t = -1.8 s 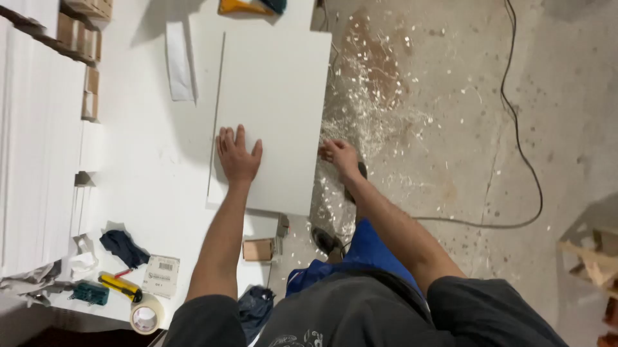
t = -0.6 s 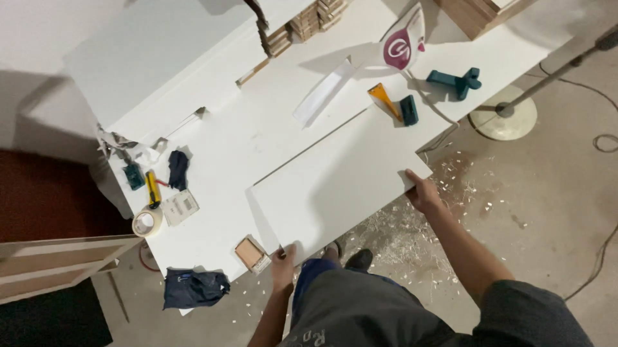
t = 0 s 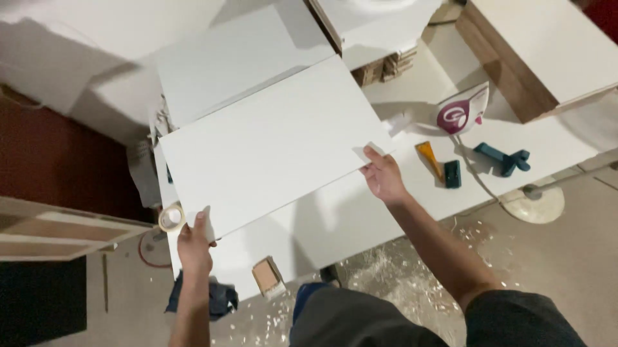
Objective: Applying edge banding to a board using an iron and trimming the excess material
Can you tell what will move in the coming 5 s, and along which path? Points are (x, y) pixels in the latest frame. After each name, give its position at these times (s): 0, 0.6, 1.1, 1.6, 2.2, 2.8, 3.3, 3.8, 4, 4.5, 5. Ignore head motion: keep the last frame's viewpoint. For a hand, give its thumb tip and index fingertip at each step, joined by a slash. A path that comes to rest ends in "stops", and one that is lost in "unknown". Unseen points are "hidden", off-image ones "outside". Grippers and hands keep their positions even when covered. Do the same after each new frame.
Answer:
white laminated board: (277, 145) (254, 88) (249, 65) (249, 55) (241, 65) stops
white board with raw chipboard edge: (547, 46) (547, 46) (547, 46) (547, 46) (547, 46) (547, 46) (560, 52) (590, 71) (610, 62) (441, 99) (347, 173)
left hand: (199, 215)/(200, 224) (188, 134)/(179, 144) (205, 132)/(187, 113) (201, 124)/(186, 105) (232, 139)/(218, 125) (441, 209)/(427, 220) (493, 195)/(482, 199) (498, 151)/(490, 150) (495, 102)/(491, 91) (370, 123)/(334, 112) (290, 214)/(268, 213)
right hand: (365, 152)/(363, 149) (330, 86)/(329, 90) (320, 71)/(327, 78) (317, 63)/(322, 69) (345, 154)/(347, 156) (590, 96)/(579, 110) (595, 99)/(597, 106) outside/(617, 129) outside (533, 119)/(541, 104) (418, 155)/(417, 140)

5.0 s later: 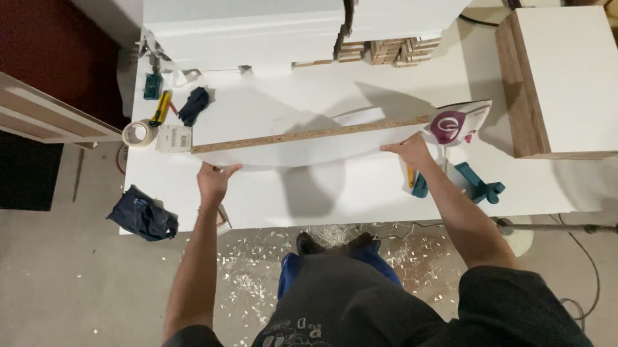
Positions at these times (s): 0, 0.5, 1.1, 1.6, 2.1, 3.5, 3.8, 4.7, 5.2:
white edge banding strip: hidden hidden hidden outside hidden (305, 132) (305, 133) (307, 134) (318, 135)
folded printed paper sheet: (359, 117) (359, 117) (359, 117) (359, 117) (359, 117) (359, 117) (359, 117) (359, 117) (351, 127)
left hand: (239, 169)/(219, 161) (240, 170)/(220, 161) (242, 161)/(215, 150) (235, 163)/(210, 156) (251, 192)/(227, 191) (199, 139)/(200, 140) (199, 144)/(197, 140) (197, 136)/(195, 141) (326, 138)/(327, 136)
right hand: (391, 154)/(397, 139) (379, 157)/(391, 157) (385, 137)/(378, 127) outside unknown

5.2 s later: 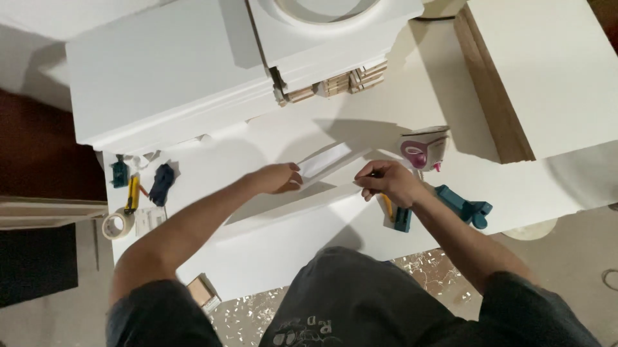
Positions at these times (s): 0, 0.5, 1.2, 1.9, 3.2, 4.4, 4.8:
white edge banding strip: (268, 216) (279, 214) (255, 217) stops
folded printed paper sheet: (323, 162) (337, 156) (283, 209) (316, 187) (305, 193) (312, 184) (312, 181)
purple and white clothes iron: (424, 149) (424, 149) (424, 149) (424, 149) (424, 149) (424, 142) (423, 176)
left hand: (294, 190)/(296, 185) (311, 165)/(313, 165) (258, 205)/(262, 205) (292, 203)/(296, 199) (254, 220)/(258, 219) (305, 202)/(307, 201) (306, 199)/(305, 197)
right hand: (359, 182)/(358, 178) (354, 185)/(353, 180) (361, 178)/(360, 173) (365, 173)/(369, 165) (361, 189)/(356, 191) (412, 167)/(421, 160) (417, 170)/(441, 160)

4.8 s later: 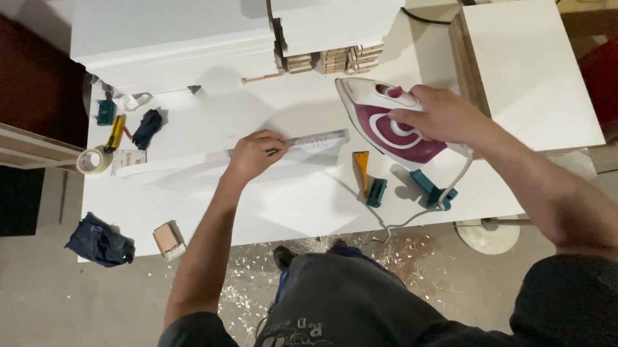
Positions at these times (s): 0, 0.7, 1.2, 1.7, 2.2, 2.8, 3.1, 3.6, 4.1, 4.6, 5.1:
purple and white clothes iron: (391, 120) (353, 132) (324, 135) (268, 148) (323, 139) (353, 138) (323, 140) (277, 146) (277, 146) (347, 138) (351, 137)
left hand: (285, 149)/(285, 147) (289, 153)/(289, 152) (228, 165)/(229, 162) (224, 165)/(224, 162) (221, 165)/(221, 163) (220, 164)/(219, 164) (220, 164)/(220, 163) (221, 164)/(221, 163) (222, 165)/(223, 162) (219, 163)/(219, 162) (218, 164)/(218, 163)
right hand: (388, 120)/(411, 120) (327, 125)/(354, 116) (293, 129)/(321, 120) (230, 144)/(262, 130) (292, 133)/(323, 123) (327, 127)/(355, 123) (291, 131)/(322, 130) (244, 137)/(272, 133) (240, 140)/(272, 129) (320, 125)/(350, 122) (325, 130)/(353, 127)

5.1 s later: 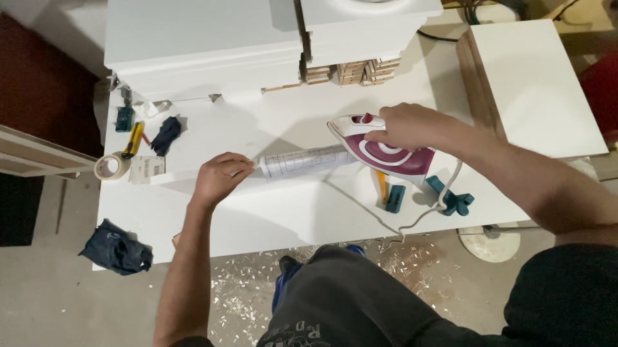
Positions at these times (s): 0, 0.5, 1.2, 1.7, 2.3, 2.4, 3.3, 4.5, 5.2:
folded printed paper sheet: (314, 161) (314, 161) (314, 161) (312, 165) (265, 171) (259, 171) (232, 176) (237, 173) (247, 176)
purple and white clothes iron: (383, 144) (327, 152) (331, 152) (324, 153) (249, 165) (238, 167) (190, 171) (208, 166) (170, 175)
left hand: (252, 170)/(251, 169) (255, 170)/(255, 168) (254, 169)/(254, 167) (273, 174)/(272, 177) (213, 182)/(213, 187) (205, 183)/(205, 188) (169, 188)/(170, 194) (164, 192)/(170, 195) (166, 194)/(169, 194)
right hand: (366, 136)/(389, 134) (307, 142)/(333, 138) (310, 147)/(339, 138) (306, 144)/(331, 141) (226, 158)/(258, 152) (215, 159)/(248, 153) (165, 164)/(197, 154) (182, 166)/(218, 147) (145, 171)/(177, 159)

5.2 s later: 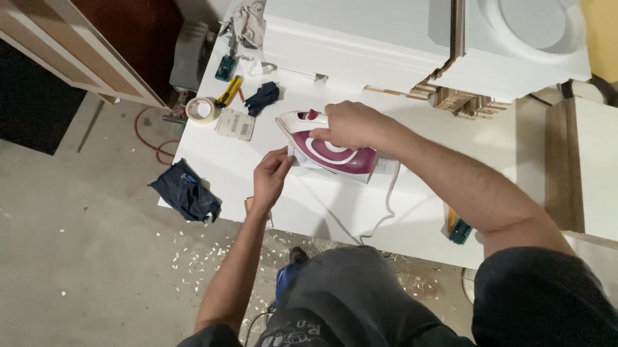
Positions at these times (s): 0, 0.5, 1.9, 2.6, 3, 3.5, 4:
folded printed paper sheet: (338, 164) (337, 164) (337, 163) (338, 163) (364, 168) (410, 175) (453, 178)
purple and white clothes iron: (328, 144) (311, 140) (311, 139) (346, 146) (381, 154) (442, 165) (501, 176)
left hand: (292, 158)/(293, 159) (291, 157)/(292, 159) (291, 157)/(292, 160) (301, 155)/(300, 158) (333, 162)/(330, 164) (373, 169)/(370, 171) (411, 174)/(405, 175)
right hand: (313, 133)/(335, 130) (295, 125)/(316, 122) (295, 125)/(316, 122) (329, 134)/(351, 133) (369, 141)/(387, 141) (432, 151)/(445, 149) (496, 164)/(505, 159)

